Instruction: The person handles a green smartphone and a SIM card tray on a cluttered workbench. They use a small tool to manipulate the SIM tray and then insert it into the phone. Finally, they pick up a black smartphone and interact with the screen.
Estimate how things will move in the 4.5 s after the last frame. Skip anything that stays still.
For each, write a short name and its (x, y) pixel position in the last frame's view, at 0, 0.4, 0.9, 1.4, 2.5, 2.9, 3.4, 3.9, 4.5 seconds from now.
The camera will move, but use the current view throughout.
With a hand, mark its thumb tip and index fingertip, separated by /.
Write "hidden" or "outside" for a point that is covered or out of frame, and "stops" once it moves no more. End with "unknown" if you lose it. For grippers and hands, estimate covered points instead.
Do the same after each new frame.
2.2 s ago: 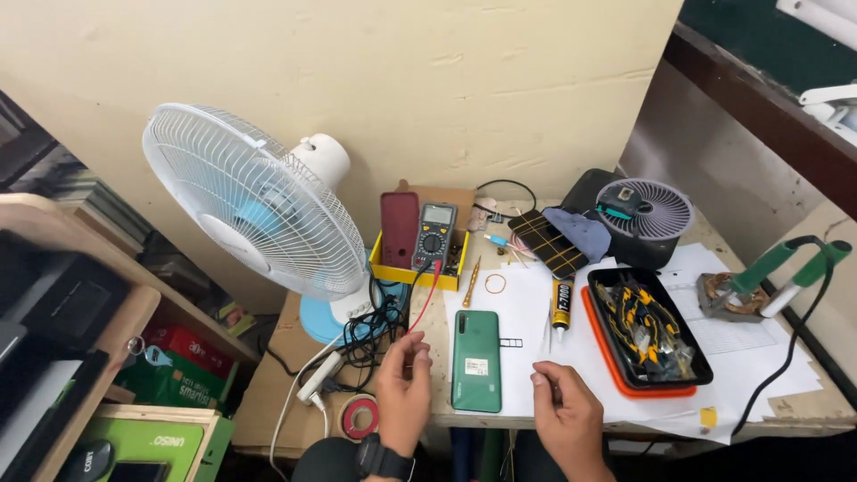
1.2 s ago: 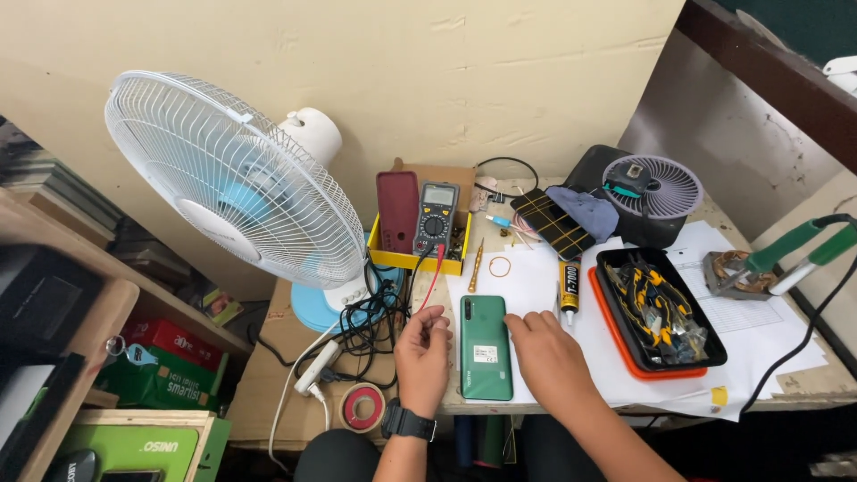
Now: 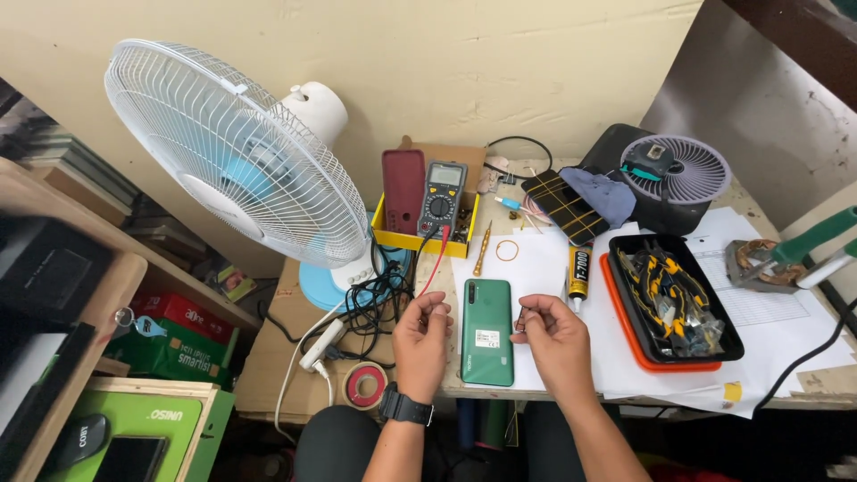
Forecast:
green smartphone: (487, 332) (487, 332) (487, 332) (489, 332) (489, 317) (471, 315) (464, 312) (465, 307) (489, 298)
left hand: (441, 308)/(446, 297) (440, 309)/(445, 298) (439, 309)/(444, 297) (466, 319)/(467, 299) (505, 347)/(482, 302) (460, 310)/(472, 284) (457, 306)/(455, 321) (466, 314)/(458, 282) (501, 318)/(493, 272)

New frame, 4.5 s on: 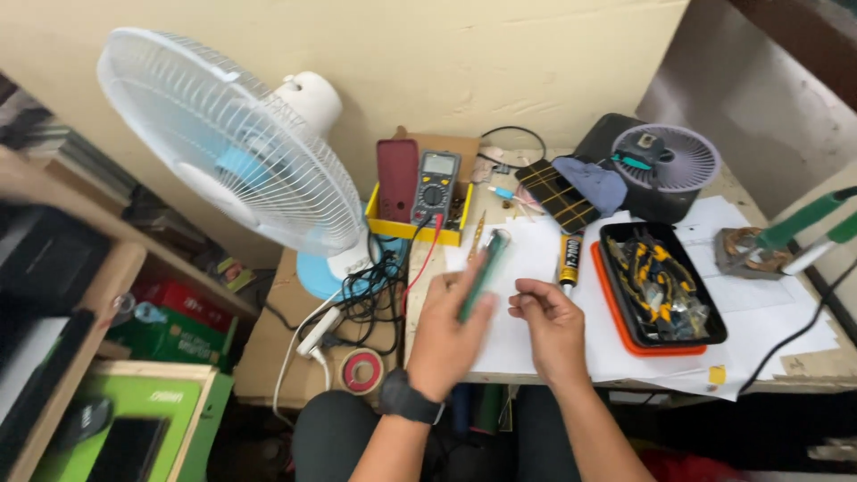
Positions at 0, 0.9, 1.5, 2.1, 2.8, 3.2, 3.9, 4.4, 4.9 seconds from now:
green smartphone: (479, 278) (495, 304) (499, 305) (473, 308) (471, 319) (473, 320) (484, 319) (485, 360) (415, 375)
left hand: (491, 298)/(483, 254) (486, 331)/(512, 275) (486, 315)/(522, 281) (503, 307)/(457, 244) (495, 323)/(469, 266) (497, 324)/(470, 266) (512, 326)/(477, 263) (468, 364)/(522, 343) (403, 383)/(443, 352)
right hand: (524, 299)/(520, 284) (515, 299)/(511, 288) (516, 291)/(514, 288) (522, 297)/(520, 289) (526, 292)/(518, 284) (511, 302)/(517, 276) (514, 303)/(514, 287) (527, 308)/(530, 299) (459, 378)/(456, 362)

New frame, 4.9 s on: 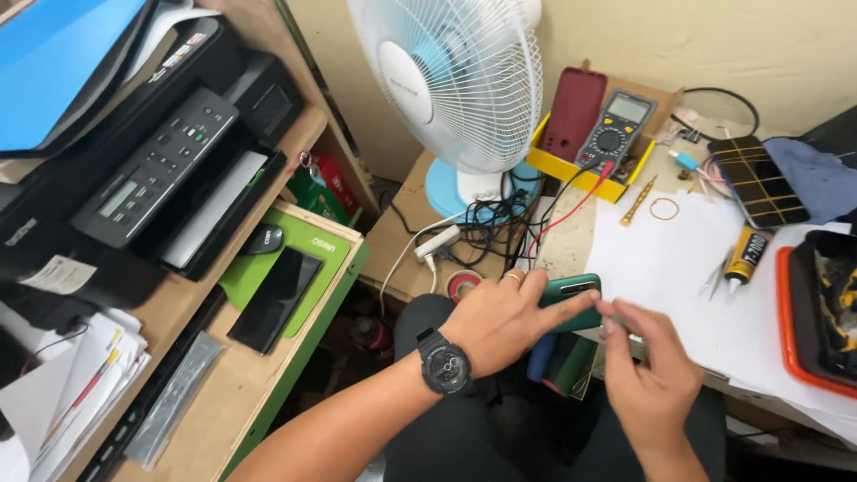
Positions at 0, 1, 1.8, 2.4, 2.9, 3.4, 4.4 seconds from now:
green smartphone: (552, 305) (548, 311) (553, 335) (531, 348) (533, 332) (538, 341) (549, 359)
left hand: (539, 307)/(596, 292) (537, 309)/(592, 307) (545, 326)/(576, 311) (535, 376)/(551, 333) (527, 367)/(536, 286) (556, 371)/(561, 302) (574, 381)/(587, 329)
right hand: (613, 320)/(616, 303) (586, 339)/(581, 338) (618, 357)/(617, 356) (598, 352)/(598, 346) (594, 353)/(599, 346) (588, 354)/(630, 327) (599, 342)/(605, 329)

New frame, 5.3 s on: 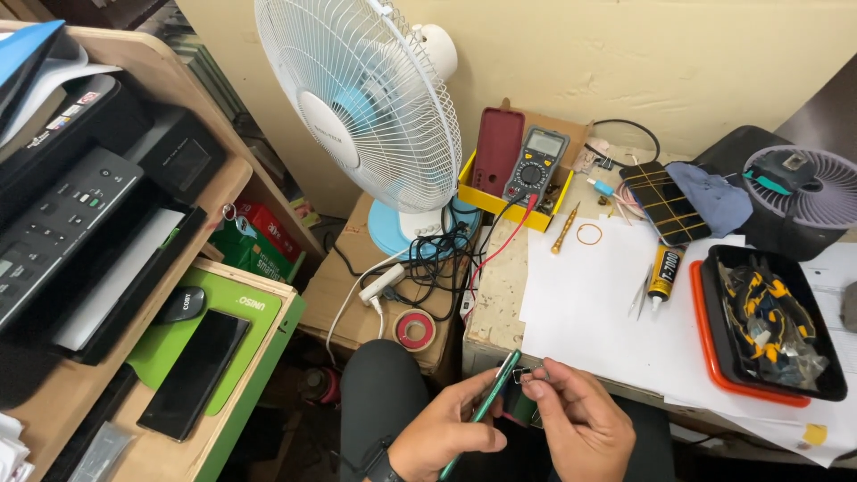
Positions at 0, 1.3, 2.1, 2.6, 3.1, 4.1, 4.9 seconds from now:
green smartphone: (483, 408) (476, 447) (462, 451) (467, 444) (498, 389) (570, 257) (603, 260)
small SIM card tray: (522, 375) (525, 395) hidden hidden hidden hidden hidden
maroon phone case: (497, 151) (497, 151) (497, 151) (497, 151) (497, 151) (500, 134) (522, 263)
left hand: (504, 430)/(521, 369) (482, 460)/(521, 461) (477, 454)/(515, 457) (471, 453)/(520, 463) (487, 413)/(524, 408) (515, 146)/(507, 129) (509, 265)/(460, 213)
right hand: (535, 382)/(545, 364) (531, 384)/(519, 380) (524, 407)/(501, 405) (532, 416)/(507, 413) (537, 367)/(536, 334) (581, 267)/(594, 249) (624, 277)/(637, 259)

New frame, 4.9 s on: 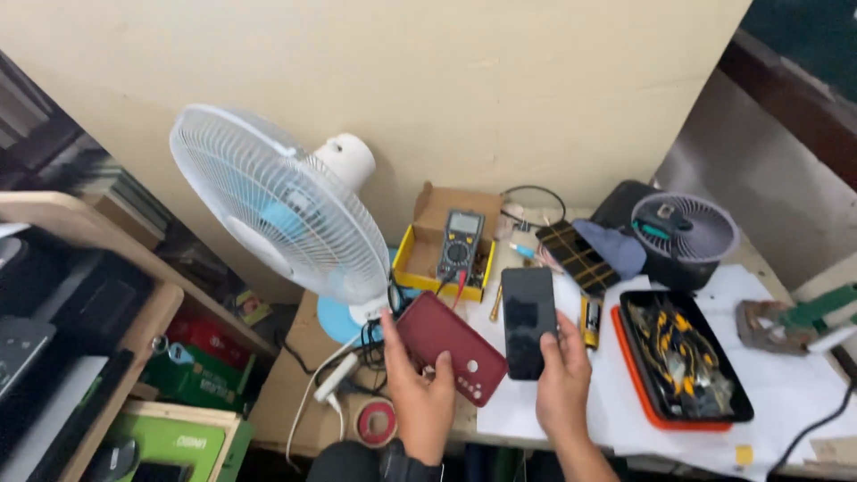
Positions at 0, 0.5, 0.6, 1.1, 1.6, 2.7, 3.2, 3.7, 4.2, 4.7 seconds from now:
green smartphone: (530, 323) (543, 381) (542, 381) (519, 368) (520, 371) (531, 369) (560, 364) (498, 361) stops
maroon phone case: (451, 348) (444, 366) (456, 373) (448, 346) (466, 352) (468, 351) (496, 371) (517, 365) stops
left hand: (441, 351)/(388, 309) (429, 387)/(396, 357) (436, 392)/(410, 371) (457, 353)/(452, 333) (461, 353)/(478, 338) (463, 354)/(480, 336) (486, 373)/(472, 330) (467, 343)/(485, 331) stops
right hand: (550, 338)/(559, 316) (561, 392)/(552, 363) (555, 387)/(534, 365) (519, 391)/(550, 354) (521, 392)/(538, 360) (563, 378)/(560, 353) (599, 376)/(595, 349) (530, 373)/(525, 349) stops

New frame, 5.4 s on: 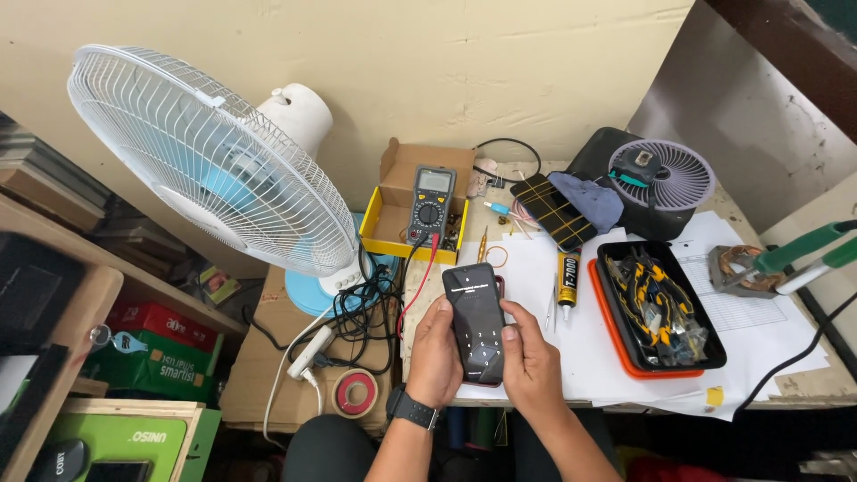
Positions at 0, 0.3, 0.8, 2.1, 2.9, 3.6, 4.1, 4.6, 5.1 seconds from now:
right hand: (509, 331)/(501, 306) (508, 331)/(501, 306) (508, 331)/(501, 305) (508, 331)/(502, 304) (512, 334)/(505, 303) (527, 334)/(514, 327) (527, 340)/(515, 312) (522, 344)/(511, 315) (521, 344)/(510, 315)

